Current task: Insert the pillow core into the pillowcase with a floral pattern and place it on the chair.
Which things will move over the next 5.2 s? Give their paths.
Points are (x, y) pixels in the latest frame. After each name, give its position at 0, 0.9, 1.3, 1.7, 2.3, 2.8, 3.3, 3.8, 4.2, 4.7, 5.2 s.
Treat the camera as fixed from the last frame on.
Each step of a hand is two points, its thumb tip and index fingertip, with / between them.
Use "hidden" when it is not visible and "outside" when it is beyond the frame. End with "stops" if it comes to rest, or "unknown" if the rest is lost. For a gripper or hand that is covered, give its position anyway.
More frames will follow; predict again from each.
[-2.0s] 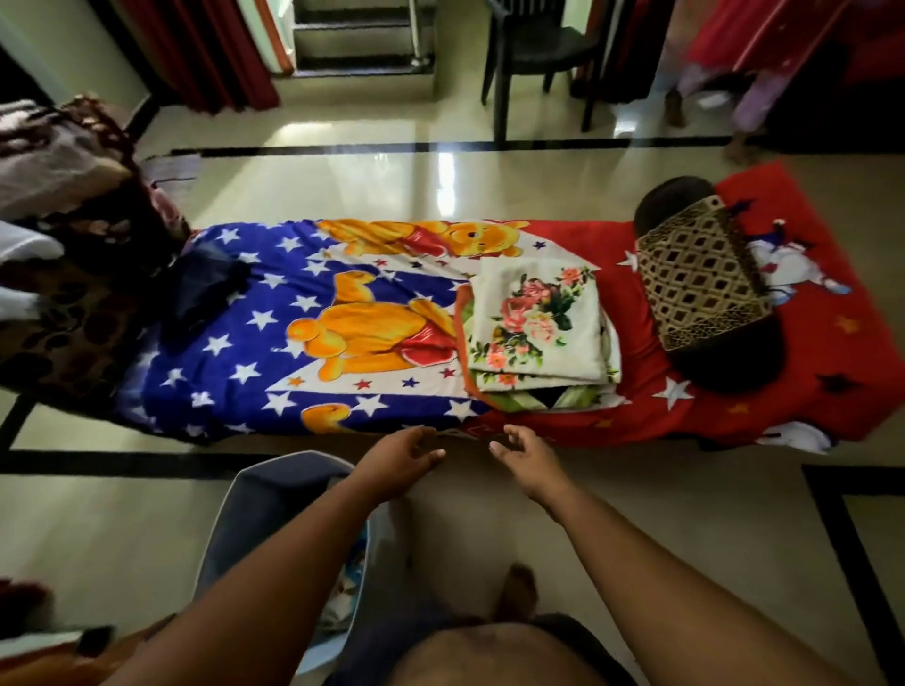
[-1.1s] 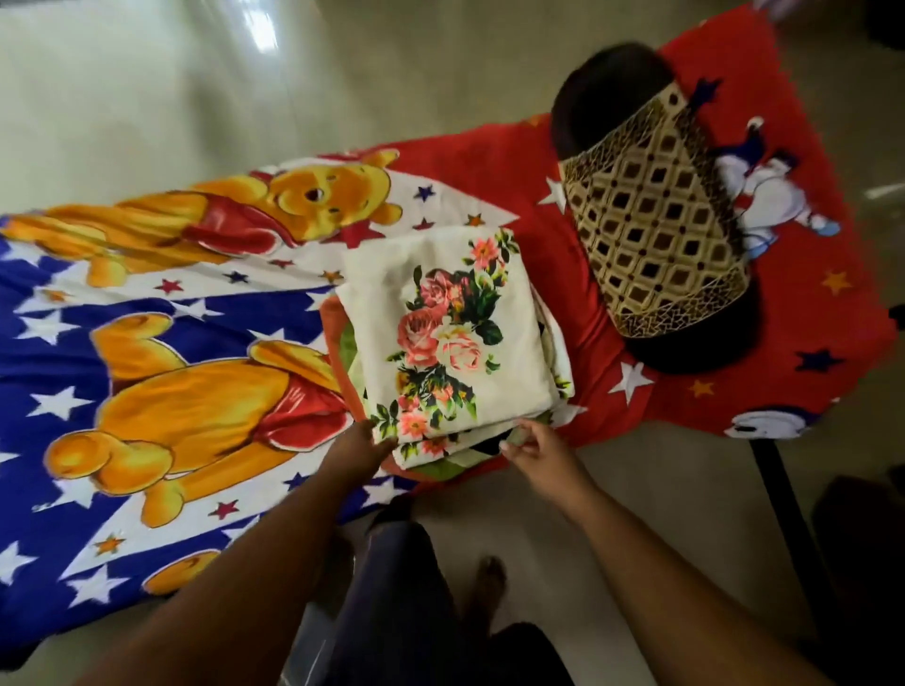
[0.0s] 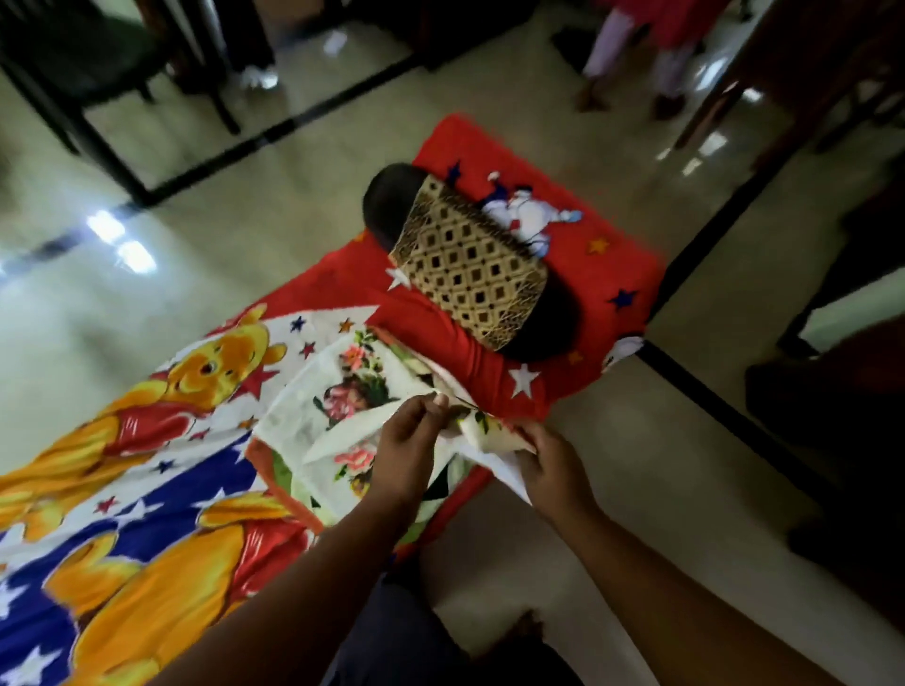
white floral pillowcase: (396, 431) outside outside outside outside outside outside outside outside outside outside
left hand: (451, 402)/(456, 422) outside outside outside outside outside outside outside outside outside outside
right hand: (518, 453)/(505, 428) outside outside outside outside outside outside outside outside outside outside

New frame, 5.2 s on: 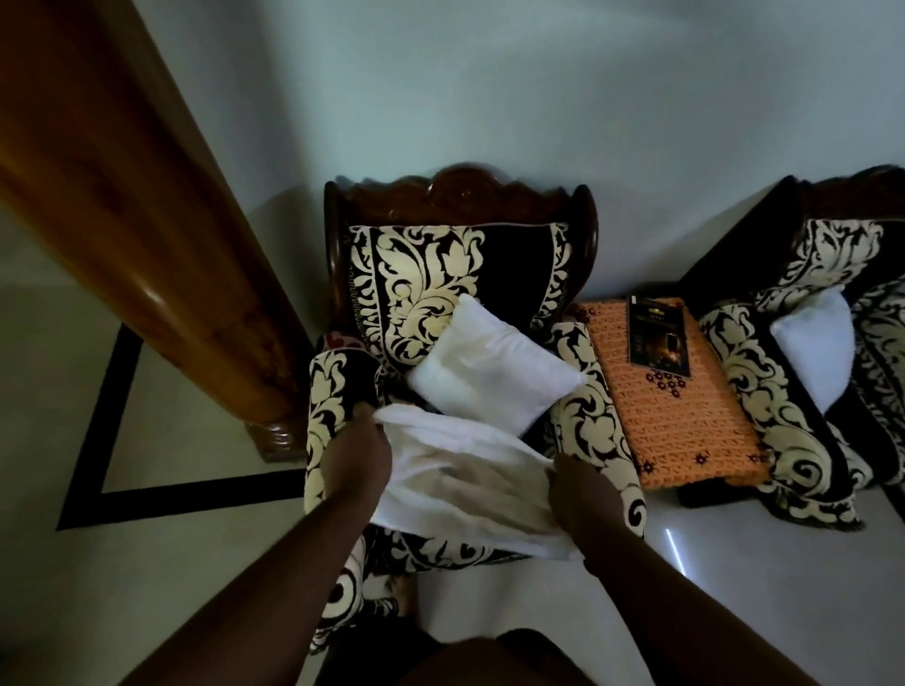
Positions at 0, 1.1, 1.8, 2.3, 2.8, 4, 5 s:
white floral pillowcase: (464, 484) (481, 424) (480, 419) (465, 448) (449, 471) (617, 496) (588, 431)
white pillow core: (491, 368) (495, 370) (484, 388) (536, 384) (601, 429) (643, 535) (613, 529)
left hand: (372, 426)/(369, 418) (440, 388)/(430, 391) (441, 395)/(435, 412) (410, 414)/(405, 433) (403, 421)/(399, 425) (750, 492)/(702, 464) (632, 511)/(584, 496)
right hand: (557, 464)/(554, 467) (527, 378)/(539, 371) (498, 377)/(514, 340) (564, 390)/(572, 350) (687, 477)/(690, 417) (698, 523)/(676, 503) (661, 503)/(642, 445)

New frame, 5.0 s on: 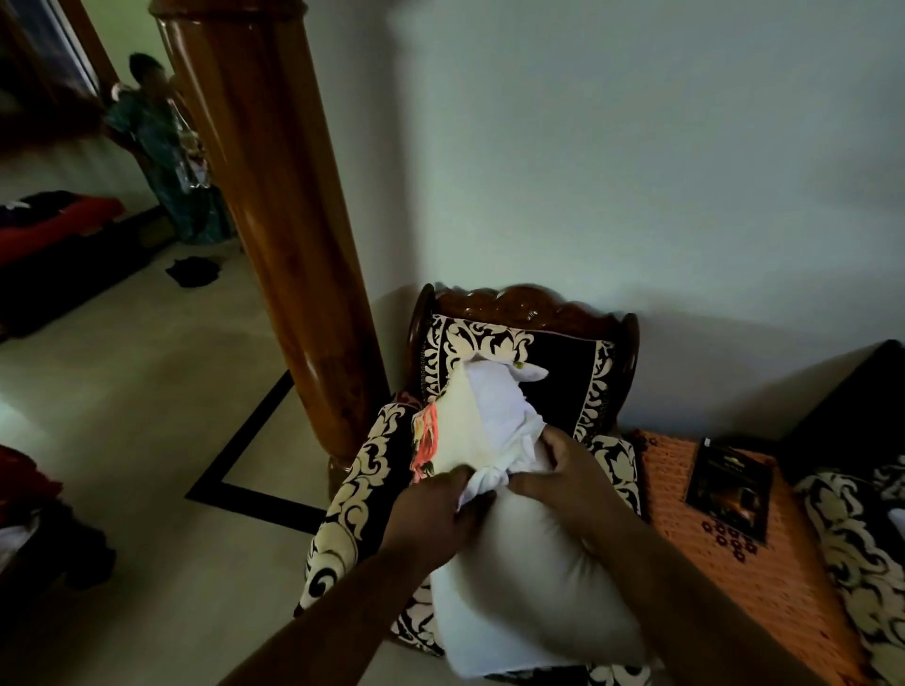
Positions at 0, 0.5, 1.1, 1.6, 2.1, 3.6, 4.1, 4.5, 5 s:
white floral pillowcase: (474, 421) (489, 410) (494, 435) (545, 407) (536, 381) (501, 408) (551, 443) (544, 405) (571, 429)
white pillow core: (530, 573) (550, 563) (533, 594) (533, 585) (527, 541) (600, 465) (666, 450) (640, 450) (696, 424)
left hand: (492, 492)/(473, 485) (539, 495)/(492, 502) (567, 478)/(544, 485) (534, 440)/(527, 435) (498, 454)/(492, 434) (507, 511)/(466, 470) (564, 583)/(533, 589) (545, 511)/(505, 503) (610, 576)/(571, 577)
right hand: (504, 481)/(519, 451) (523, 473)/(552, 419) (536, 549)/(567, 484) (534, 502)/(558, 441) (548, 463)/(558, 433) (572, 498)/(604, 461) (627, 456)/(686, 450) (601, 455)/(639, 439) (646, 427)/(706, 421)

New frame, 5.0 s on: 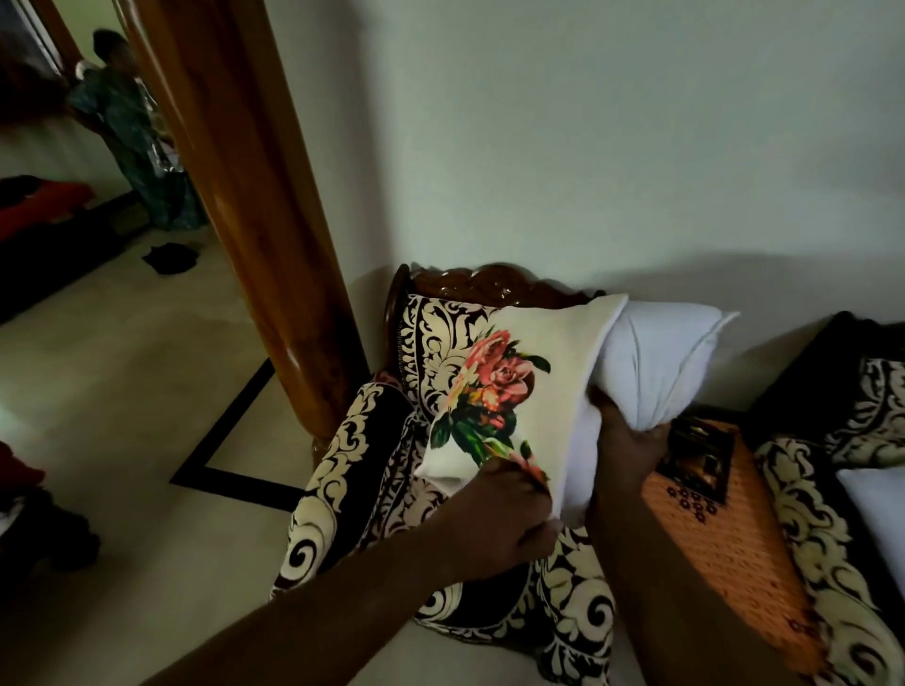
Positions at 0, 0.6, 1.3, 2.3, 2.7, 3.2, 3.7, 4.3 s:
white floral pillowcase: (520, 389) (446, 335) (418, 369) (456, 329) (541, 305) (546, 310) (376, 358) (426, 388)
white pillow core: (636, 382) (562, 412) (534, 447) (523, 479) (601, 393) (606, 404) (537, 404) (516, 467)
left hand: (552, 519)/(518, 522) (488, 353)/(486, 367) (475, 334)/(471, 357) (579, 385)/(572, 365) (472, 454)/(447, 437) (466, 414)/(462, 415) (463, 334)/(472, 352) (446, 417)/(428, 421)
right hand: (591, 386)/(647, 379) (524, 462)/(560, 417) (512, 457)/(535, 418) (517, 442)/(519, 425) (596, 372)/(650, 352) (614, 366)/(655, 358) (580, 452)/(623, 391) (531, 453)/(572, 405)

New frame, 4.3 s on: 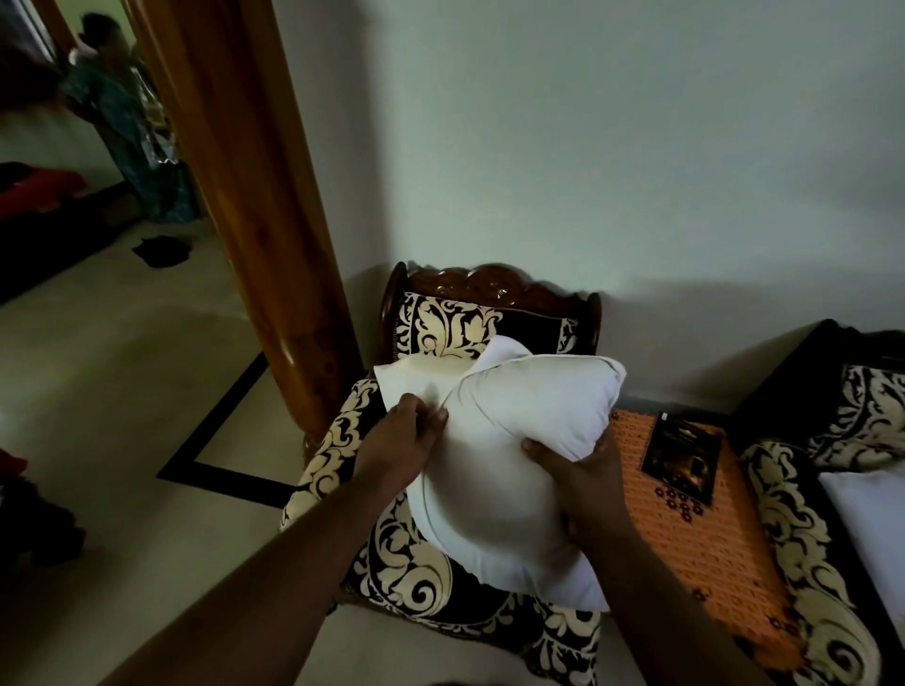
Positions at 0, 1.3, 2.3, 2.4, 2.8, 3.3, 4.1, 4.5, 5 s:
white floral pillowcase: (424, 382) (412, 365) (418, 357) (428, 369) (464, 351) (475, 392) (423, 378) (418, 438) (415, 379)
white pillow core: (512, 460) (491, 499) (535, 434) (554, 419) (547, 422) (607, 401) (563, 427) (532, 446) (537, 435)
left hand: (444, 411)/(425, 415) (546, 378)/(522, 405) (492, 382)/(478, 407) (526, 406)/(506, 429) (460, 415)/(439, 420) (538, 496)/(517, 502) (523, 404)/(489, 425) (484, 356)/(468, 370) (528, 335)/(517, 341)
right hand: (527, 446)/(568, 401) (485, 442)/(492, 419) (474, 452)/(546, 417) (513, 430)/(547, 414) (527, 407)/(582, 390) (563, 400)/(601, 393) (566, 417)/(610, 386) (511, 447)/(554, 394) (518, 423)/(551, 378)

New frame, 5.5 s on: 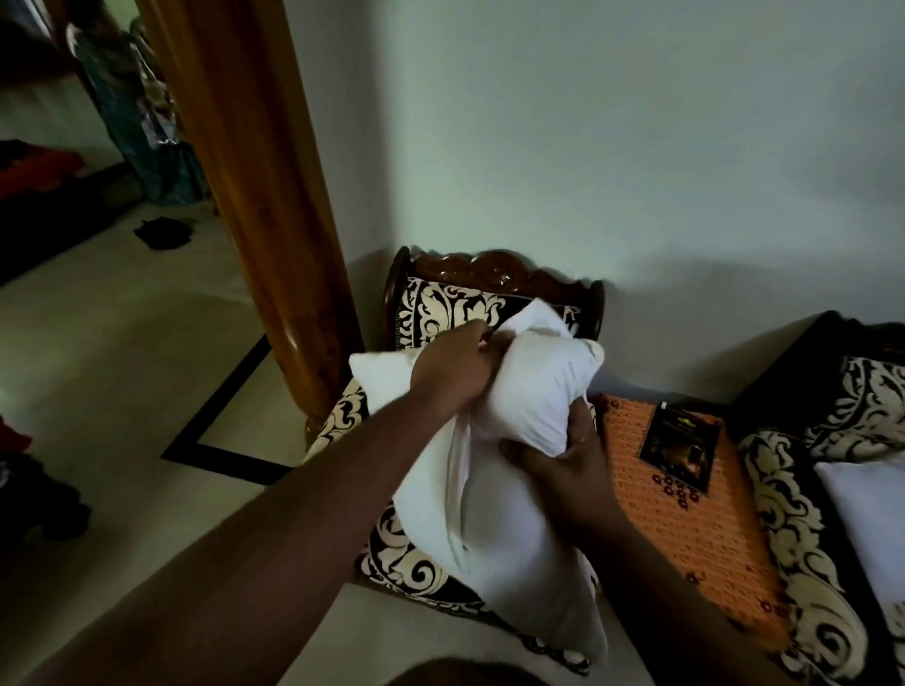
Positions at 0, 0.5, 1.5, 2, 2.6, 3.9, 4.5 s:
white floral pillowcase: (431, 446) (428, 379) (429, 352) (528, 343) (516, 329) (614, 498) (549, 488)
white pillow core: (526, 453) (531, 430) (556, 398) (599, 387) (648, 378) (632, 488) (574, 497)
left hand: (506, 328)/(491, 343) (526, 323)/(524, 337) (508, 342)/(499, 358) (507, 428)/(483, 430) (580, 461)/(543, 460) (621, 452)/(577, 443) (580, 414)/(586, 412)
right hand: (506, 448)/(537, 388) (508, 419)/(526, 399) (504, 449)/(580, 406) (549, 419)/(581, 406) (593, 398)/(596, 382) (625, 448)/(657, 432) (584, 448)/(583, 446)

